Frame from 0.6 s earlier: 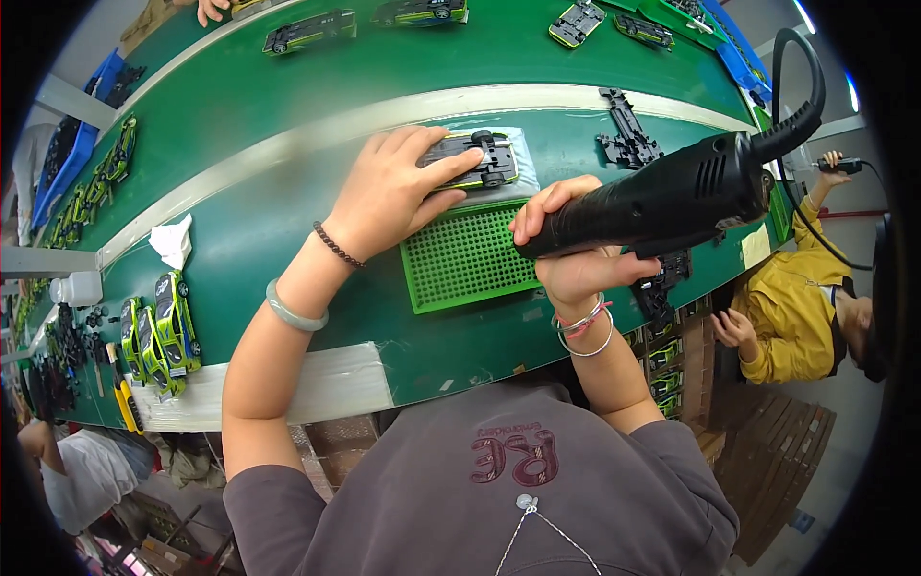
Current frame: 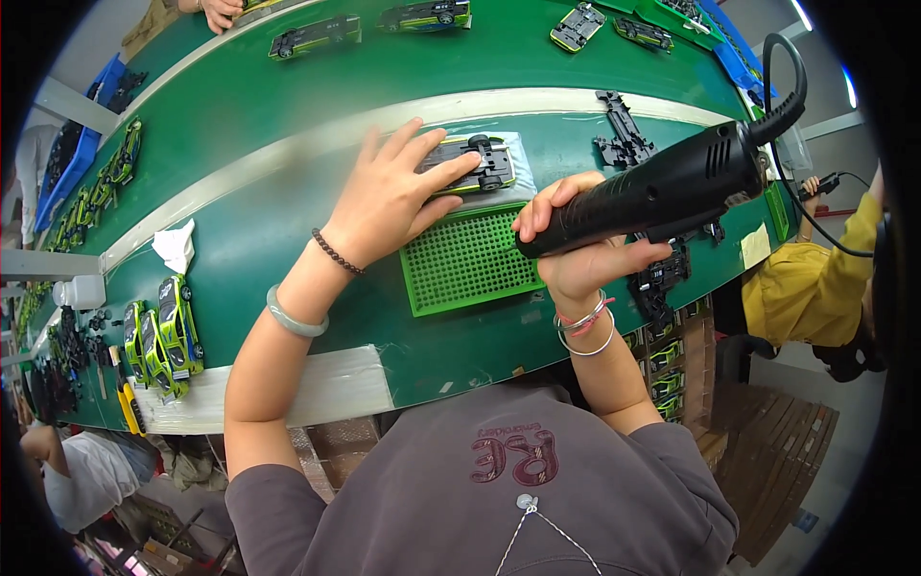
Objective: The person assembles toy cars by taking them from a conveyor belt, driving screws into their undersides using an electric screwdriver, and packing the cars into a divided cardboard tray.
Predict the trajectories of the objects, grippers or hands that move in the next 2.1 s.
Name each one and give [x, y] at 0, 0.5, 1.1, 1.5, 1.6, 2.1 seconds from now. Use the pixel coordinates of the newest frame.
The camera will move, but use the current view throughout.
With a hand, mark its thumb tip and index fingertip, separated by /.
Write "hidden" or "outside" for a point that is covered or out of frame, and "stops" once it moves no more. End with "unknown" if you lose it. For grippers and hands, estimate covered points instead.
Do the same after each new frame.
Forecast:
black electric screwdriver: [648, 193] [724, 233] [737, 259] [729, 250] [726, 247] [642, 182]
left hand: [450, 199]/[476, 157] [509, 265]/[508, 239] [491, 225]/[506, 202] [483, 216]/[497, 204] [474, 235]/[470, 230] [449, 274]/[434, 274]
right hand: [682, 268]/[562, 194] [734, 335]/[630, 198] [743, 353]/[660, 204] [743, 344]/[664, 203] [735, 340]/[653, 201] [660, 260]/[538, 186]

